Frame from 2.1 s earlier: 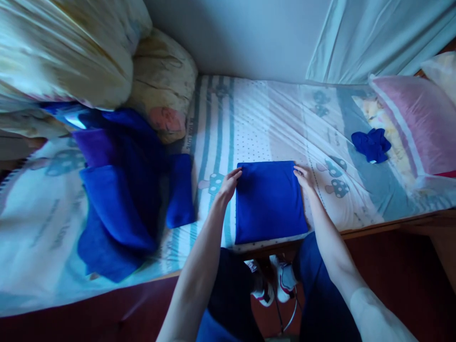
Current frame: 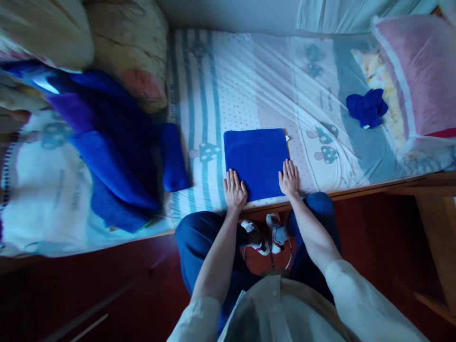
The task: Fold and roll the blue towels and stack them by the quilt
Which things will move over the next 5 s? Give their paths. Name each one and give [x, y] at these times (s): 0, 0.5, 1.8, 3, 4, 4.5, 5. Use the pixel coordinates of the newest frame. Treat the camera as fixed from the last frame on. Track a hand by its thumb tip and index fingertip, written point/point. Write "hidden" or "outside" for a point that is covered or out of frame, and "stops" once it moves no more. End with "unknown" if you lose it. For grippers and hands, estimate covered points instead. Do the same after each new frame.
blue towel: [258, 163] [258, 163] [259, 169] [260, 177] stops
left hand: [243, 182]/[234, 170] [252, 160]/[245, 148] [232, 201]/[229, 195] [229, 202]/[230, 200] [226, 192]/[227, 191] stops
right hand: [278, 172]/[282, 161] [255, 161]/[257, 149] [293, 190]/[293, 186] [294, 193]/[293, 192] [290, 181]/[290, 178] stops

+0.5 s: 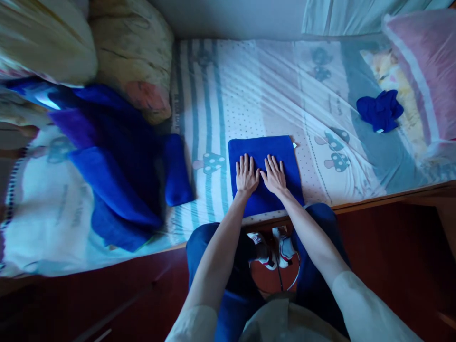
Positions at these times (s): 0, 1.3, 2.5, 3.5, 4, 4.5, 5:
blue towel: [264, 175] [267, 179] [268, 188] [265, 181] stops
left hand: [259, 168]/[251, 156] [237, 213]/[235, 206] [234, 215]/[236, 213] [232, 204]/[232, 202] [231, 205]/[232, 205] [233, 206]/[232, 202] [251, 214]/[249, 197]
right hand: [261, 170]/[264, 156] [303, 201]/[302, 196] [304, 205]/[303, 204] [300, 191]/[299, 188] [299, 193]/[299, 191] [301, 195]/[300, 190] [291, 208]/[286, 195]

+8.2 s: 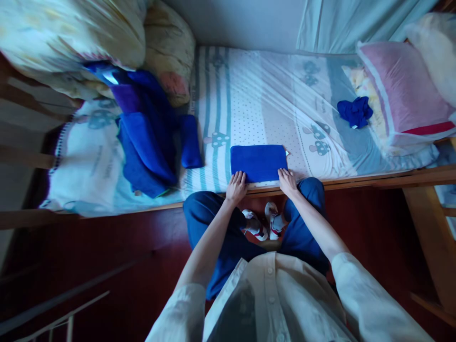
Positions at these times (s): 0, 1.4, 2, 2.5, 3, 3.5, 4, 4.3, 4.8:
blue towel: [259, 163] [259, 165] [258, 165] [257, 164] [257, 163] [258, 170] [258, 173] [257, 169] [257, 168]
left hand: [245, 184]/[245, 173] [233, 174]/[232, 171] [233, 172]/[230, 172] [234, 173]/[233, 164] [242, 177]/[240, 164] [240, 180]/[241, 173] [237, 185]/[242, 177] [234, 176]/[235, 170] [232, 166]/[229, 168]
right hand: [281, 180]/[277, 169] [282, 170]/[284, 166] [280, 168]/[283, 167] [281, 168]/[277, 166] [276, 174]/[275, 164] [281, 176]/[277, 171] [283, 177]/[279, 175] [277, 171]/[280, 165] [277, 162]/[282, 163]

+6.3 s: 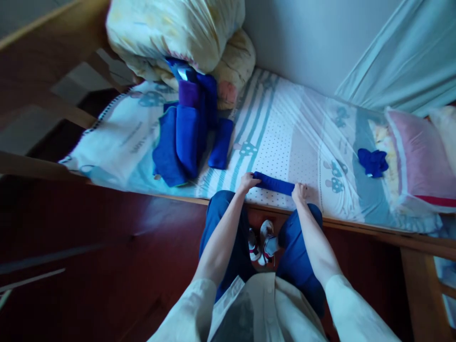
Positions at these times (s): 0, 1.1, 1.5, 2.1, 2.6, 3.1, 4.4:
blue towel: [274, 184] [227, 146] [223, 149] [222, 150] [215, 150] stops
left hand: [260, 180]/[256, 175] [217, 170]/[206, 156] [214, 169]/[208, 158] [217, 168]/[208, 157] [221, 180]/[219, 165] [265, 196]/[270, 186] [290, 201]/[293, 199]
right hand: [296, 188]/[292, 184] [173, 147]/[191, 147] [178, 148]/[192, 147] [179, 148]/[193, 146] [242, 189]/[253, 175] [322, 218]/[320, 210] [353, 169]/[352, 168]

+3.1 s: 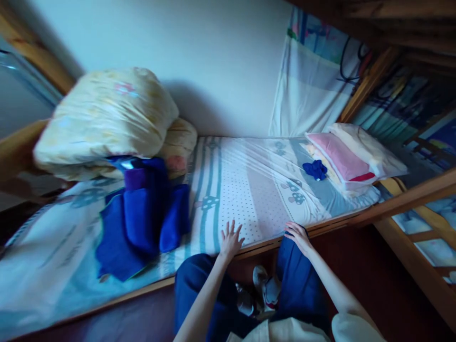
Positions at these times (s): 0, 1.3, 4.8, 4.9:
blue towel: [315, 169] [310, 165] [246, 274] [243, 272]
left hand: [239, 237]/[240, 226] [267, 230]/[270, 227] outside outside
right hand: [288, 228]/[286, 222] [302, 180]/[302, 179] [353, 210]/[347, 210] [360, 211]/[353, 210]

